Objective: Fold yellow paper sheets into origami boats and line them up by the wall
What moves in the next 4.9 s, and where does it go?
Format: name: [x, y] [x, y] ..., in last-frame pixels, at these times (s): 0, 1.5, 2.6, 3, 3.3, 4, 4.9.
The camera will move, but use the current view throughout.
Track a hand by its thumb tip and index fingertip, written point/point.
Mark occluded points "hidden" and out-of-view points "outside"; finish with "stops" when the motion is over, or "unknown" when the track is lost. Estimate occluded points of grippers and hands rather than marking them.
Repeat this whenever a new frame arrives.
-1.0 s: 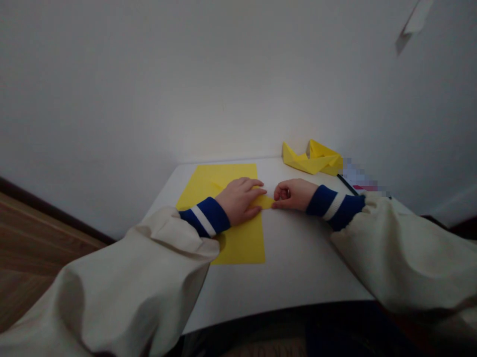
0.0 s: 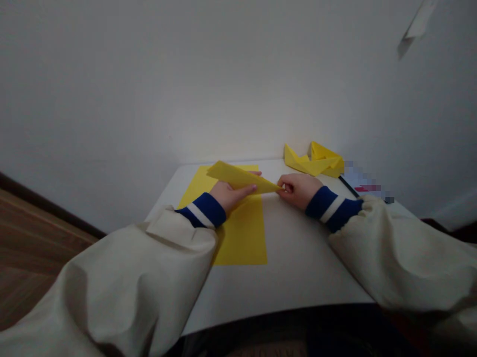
folded yellow origami paper: [240, 178] [260, 204] [265, 206] [263, 201] [266, 197] [265, 197] [262, 192]
left hand: [255, 185]/[256, 167] [271, 215]/[258, 195] [262, 199]/[265, 199] [258, 195]/[259, 198] [265, 200]/[267, 191] [267, 204]/[272, 187] [268, 207]/[273, 205]
right hand: [280, 192]/[283, 192] [272, 215]/[274, 206] [274, 216]/[273, 199] [275, 208]/[269, 202] [273, 205]/[270, 203] [274, 199]/[273, 188] [278, 198]/[282, 197]

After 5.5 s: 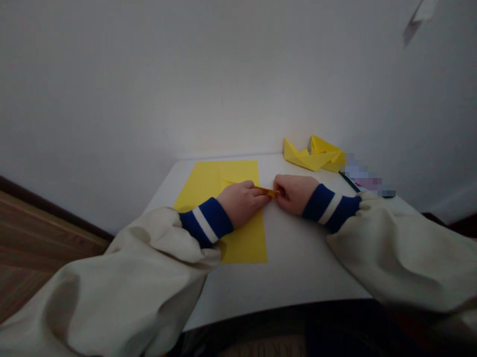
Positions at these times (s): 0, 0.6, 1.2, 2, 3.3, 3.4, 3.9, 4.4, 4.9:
folded yellow origami paper: [256, 187] [256, 187] [251, 184] [261, 194] [258, 192] [257, 188] [259, 199] stops
left hand: [262, 204]/[269, 201] [261, 204]/[262, 203] [264, 203]/[255, 205] [257, 194]/[262, 186] [262, 211]/[270, 203] [264, 211]/[270, 202] [265, 222]/[268, 191] [270, 220]/[271, 191] [268, 224]/[267, 188]
right hand: [276, 195]/[278, 193] [279, 194]/[278, 193] [281, 195]/[276, 190] [271, 197]/[271, 191] [274, 207]/[271, 210] [274, 209]/[271, 212] [266, 212]/[268, 211] [262, 210]/[267, 205] [266, 204]/[273, 199]

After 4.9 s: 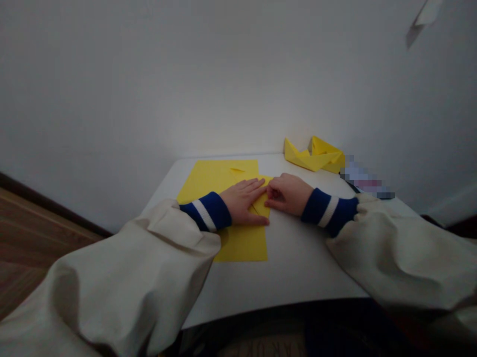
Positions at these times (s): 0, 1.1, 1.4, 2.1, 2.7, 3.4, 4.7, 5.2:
folded yellow origami paper: [259, 198] [258, 196] [258, 196] [255, 189] [262, 171] [261, 169] [264, 184] [265, 194]
left hand: [268, 224]/[267, 188] [248, 200]/[264, 185] [250, 206]/[264, 186] [247, 191]/[234, 164] [256, 177]/[262, 163] [266, 185]/[261, 156] [253, 191]/[263, 160] [245, 190]/[265, 179]
right hand: [266, 204]/[273, 199] [273, 194]/[271, 191] [268, 203]/[268, 191] [263, 210]/[266, 176] [268, 189]/[269, 166] [259, 194]/[262, 172] [278, 184]/[266, 162] [280, 184]/[275, 182]

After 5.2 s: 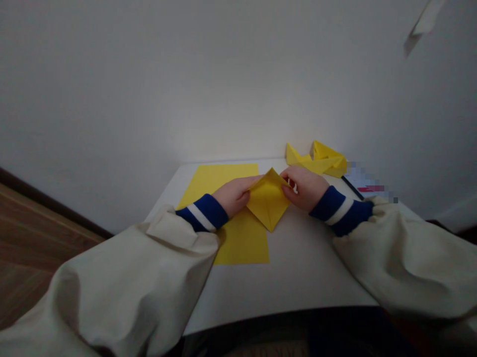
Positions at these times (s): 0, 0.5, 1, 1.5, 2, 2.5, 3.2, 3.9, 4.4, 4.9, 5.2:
folded yellow origami paper: [269, 197] [268, 200] [264, 195] [266, 195] [266, 196] [267, 201] [262, 200] [261, 195] [263, 194] [262, 192] [259, 191]
left hand: [249, 193]/[270, 182] [244, 204]/[260, 186] [244, 194]/[254, 180] [246, 196]/[259, 188] [257, 203]/[255, 187] [261, 206]/[261, 184] [243, 200]/[248, 183] [259, 215]/[260, 184] [254, 200]/[267, 190] [256, 197]/[268, 192] [245, 191]/[257, 187]
right hand: [285, 187]/[280, 185] [289, 196]/[279, 198] [281, 197]/[281, 200] [285, 199]/[276, 202] [276, 202]/[273, 187] [274, 205]/[269, 185] [276, 209]/[280, 195] [271, 219]/[262, 206] [268, 210]/[260, 199] [270, 203]/[264, 204] [273, 203]/[267, 200]

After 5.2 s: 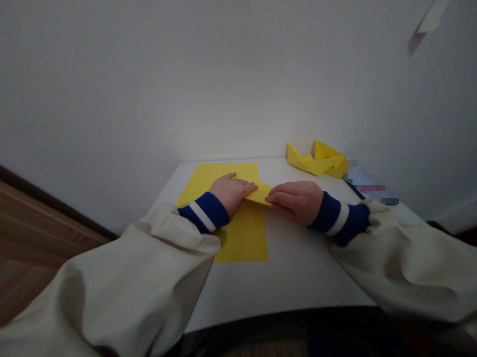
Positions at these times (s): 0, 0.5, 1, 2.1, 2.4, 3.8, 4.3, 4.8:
folded yellow origami paper: [260, 193] [266, 192] [268, 198] [271, 213] [267, 213] [271, 210] stops
left hand: [246, 193]/[257, 189] [246, 191]/[251, 189] [239, 198]/[249, 190] [255, 217]/[268, 202] [255, 221]/[266, 199] [266, 218]/[257, 215] [254, 212]/[242, 214] [249, 207]/[243, 209]
right hand: [273, 206]/[267, 203] [284, 193]/[281, 193] [289, 190]/[287, 192] [280, 213]/[270, 207] [276, 219]/[265, 208] [280, 216]/[282, 216] [291, 211]/[292, 213] [297, 206]/[293, 207]

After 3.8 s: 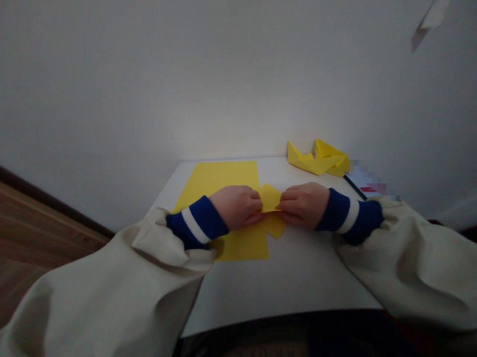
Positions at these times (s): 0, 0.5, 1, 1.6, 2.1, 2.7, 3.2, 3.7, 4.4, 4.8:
left hand: [264, 216]/[256, 213] [252, 210]/[239, 212] [247, 205]/[241, 208] [247, 207]/[241, 211] [261, 210]/[259, 209] [262, 202]/[251, 207] [265, 208]/[254, 212] [261, 206]/[249, 212] [257, 199]/[251, 206] [260, 198]/[256, 203]
right hand: [280, 215]/[282, 214] [292, 209]/[293, 211] [298, 203]/[293, 205] [294, 203]/[294, 206] [289, 210]/[283, 207] [275, 203]/[278, 202] [270, 206]/[277, 208] [281, 206]/[296, 209] [281, 203]/[285, 198] [274, 204]/[280, 191]

